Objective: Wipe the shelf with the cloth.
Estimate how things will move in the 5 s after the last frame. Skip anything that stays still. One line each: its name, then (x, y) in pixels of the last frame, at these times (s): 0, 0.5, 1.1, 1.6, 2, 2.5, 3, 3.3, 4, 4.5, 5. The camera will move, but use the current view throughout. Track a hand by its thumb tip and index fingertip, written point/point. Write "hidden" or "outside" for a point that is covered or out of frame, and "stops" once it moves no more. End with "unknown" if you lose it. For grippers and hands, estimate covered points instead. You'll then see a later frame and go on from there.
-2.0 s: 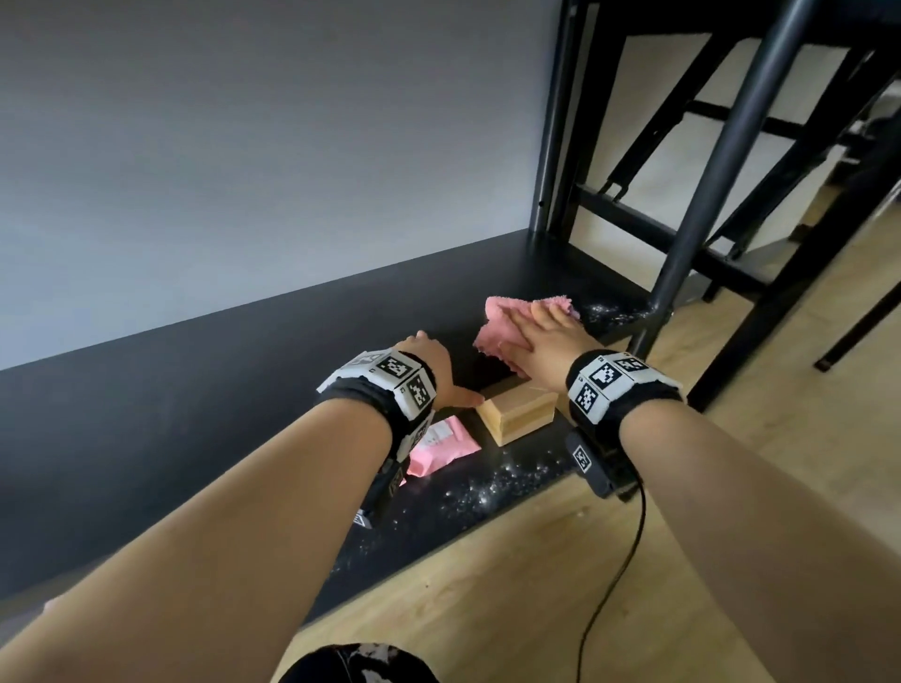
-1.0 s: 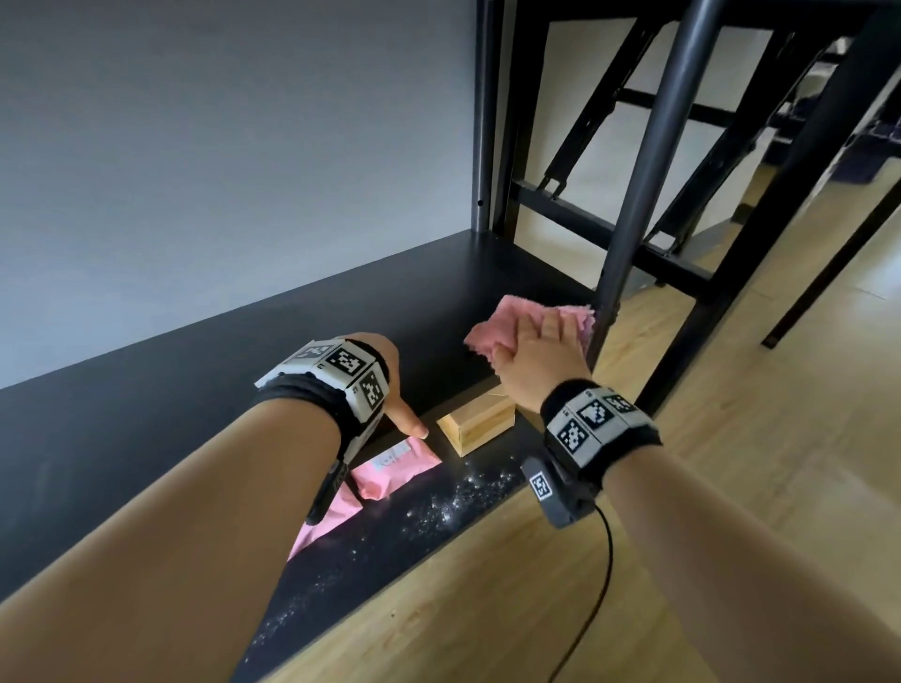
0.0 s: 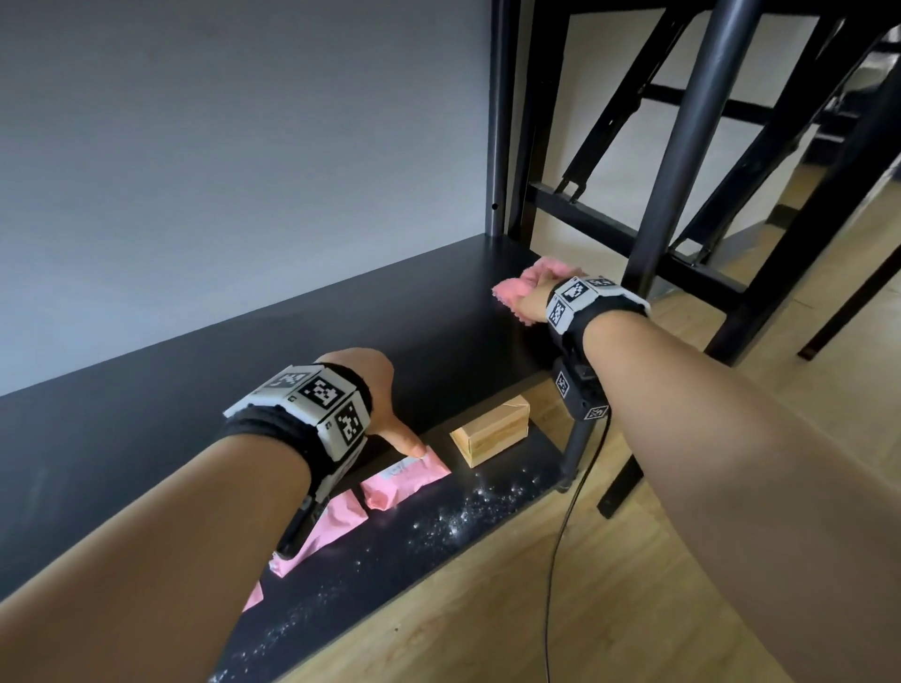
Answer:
pink cloth: (532, 284) (492, 307) (444, 334) (296, 326) (308, 312) (425, 274) (469, 271) (425, 324) (375, 364) (212, 476) (216, 426)
left hand: (422, 452)/(373, 408) (424, 452)/(375, 394) (338, 435)/(276, 406) (309, 431)/(273, 375) (308, 433)/(268, 375) (372, 388)/(326, 333) (374, 380)/(327, 342) (364, 399)/(306, 380) (253, 492)/(225, 410) (93, 644)/(61, 540) outside

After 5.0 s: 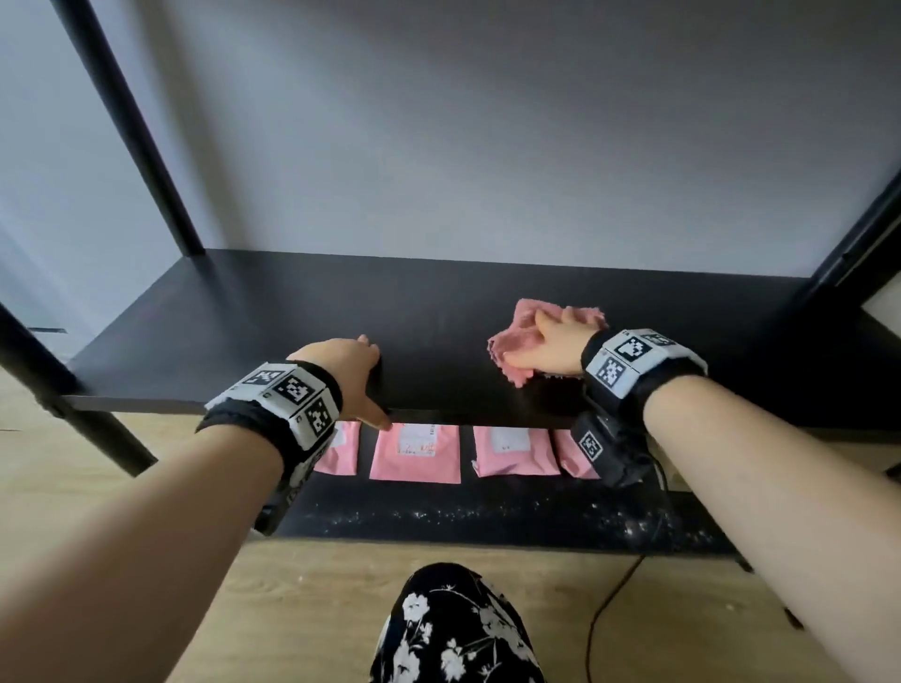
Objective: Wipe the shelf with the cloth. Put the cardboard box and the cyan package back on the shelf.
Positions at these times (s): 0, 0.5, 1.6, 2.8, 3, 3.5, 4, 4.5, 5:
pink cloth: (539, 338) (458, 367) (213, 365) (139, 355) stops
left hand: (395, 422)/(379, 353) (311, 409)/(297, 361) (65, 420)/(77, 428) (80, 398)/(108, 368) (10, 379)/(60, 361) outside unknown
right hand: (502, 358)/(538, 314) (424, 385)/(428, 366) (129, 398)/(169, 337) (138, 395)/(144, 354) (114, 375)/(116, 356) outside unknown

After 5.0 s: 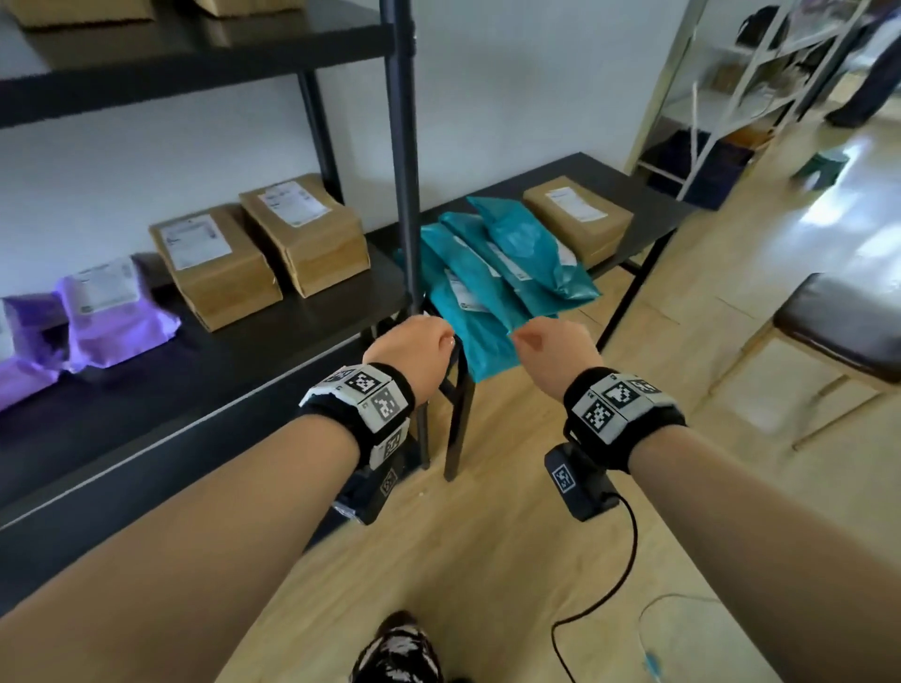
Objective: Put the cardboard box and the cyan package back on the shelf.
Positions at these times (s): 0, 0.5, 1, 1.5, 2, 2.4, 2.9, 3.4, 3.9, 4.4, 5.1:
cardboard box with white label: (577, 218) (577, 218) (583, 205) (593, 189) (605, 206) (518, 348) (410, 404) (371, 398) (354, 358) stops
left hand: (450, 330)/(451, 340) (564, 228)/(556, 222) (606, 243)/(581, 208) (605, 227)/(585, 198) (624, 262)/(599, 219) (558, 415)/(513, 374) (436, 456)/(393, 429) (379, 440)/(357, 416) (349, 383)/(336, 365) (345, 375)/(330, 356) (350, 380)/(328, 355)
right hand: (518, 334)/(517, 343) (611, 231)/(606, 234) (616, 234)/(599, 201) (625, 219)/(611, 192) (642, 251)/(626, 211) (579, 387)/(544, 343) (463, 421)/(429, 397) (405, 426)/(388, 401) (381, 375)/(368, 356) (373, 364)/(361, 344) (378, 374)/(362, 345)

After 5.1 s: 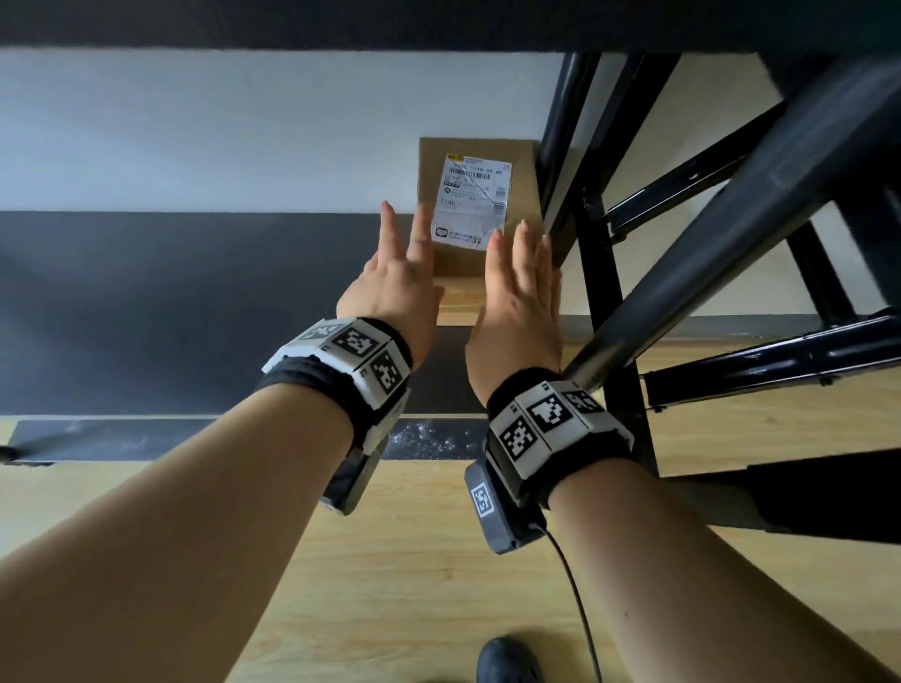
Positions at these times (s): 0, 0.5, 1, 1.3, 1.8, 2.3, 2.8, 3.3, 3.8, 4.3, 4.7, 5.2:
cyan package with red-marked label: outside outside outside outside outside hidden hidden (216, 595) (336, 341) (334, 277) stops
left hand: (432, 286)/(418, 201) (381, 463)/(342, 303) unknown
right hand: (497, 308)/(503, 220) (491, 593)/(471, 421) unknown

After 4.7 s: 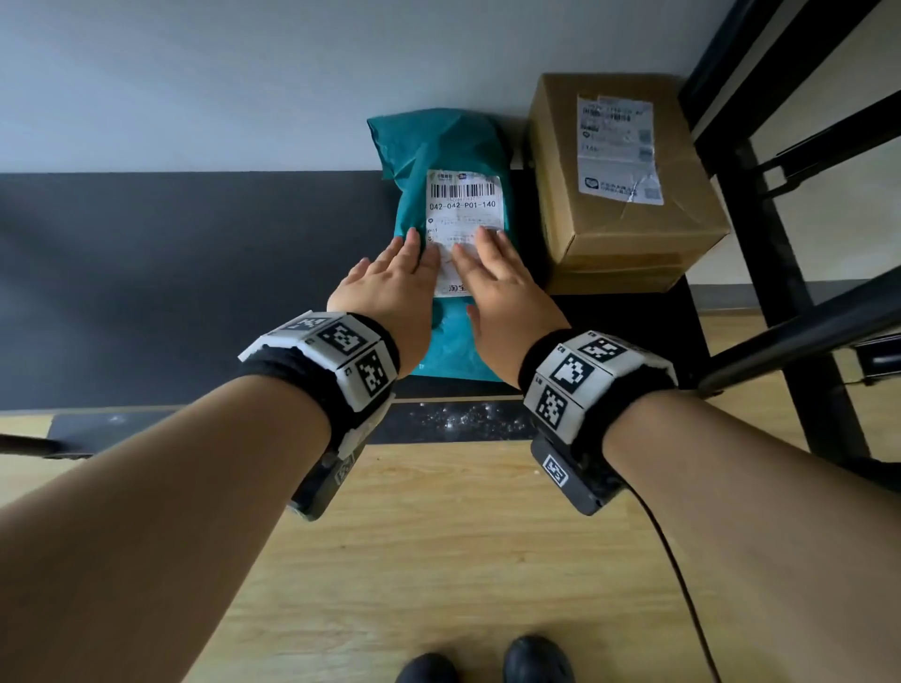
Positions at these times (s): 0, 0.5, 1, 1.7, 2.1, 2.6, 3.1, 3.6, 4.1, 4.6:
left hand: (431, 293)/(430, 225) (418, 291)/(434, 225) (412, 290)/(425, 219) unknown
right hand: (483, 295)/(457, 233) (491, 292)/(459, 237) (516, 337)/(485, 255) unknown

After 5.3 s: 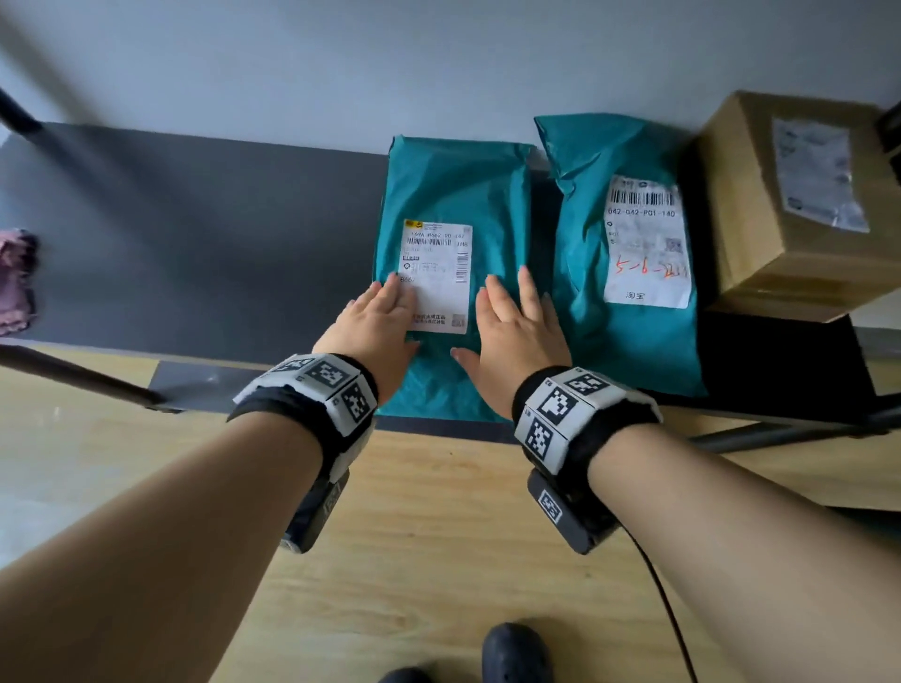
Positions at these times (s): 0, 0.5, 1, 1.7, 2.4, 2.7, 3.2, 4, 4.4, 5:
flat cyan package with white label: hidden hidden hidden hidden hidden hidden hidden hidden (241, 523) (274, 285)
left hand: (417, 336)/(409, 276) (415, 321)/(413, 271) (395, 297)/(408, 274) unknown
right hand: (454, 339)/(483, 282) (443, 326)/(461, 282) (476, 311)/(464, 277) unknown

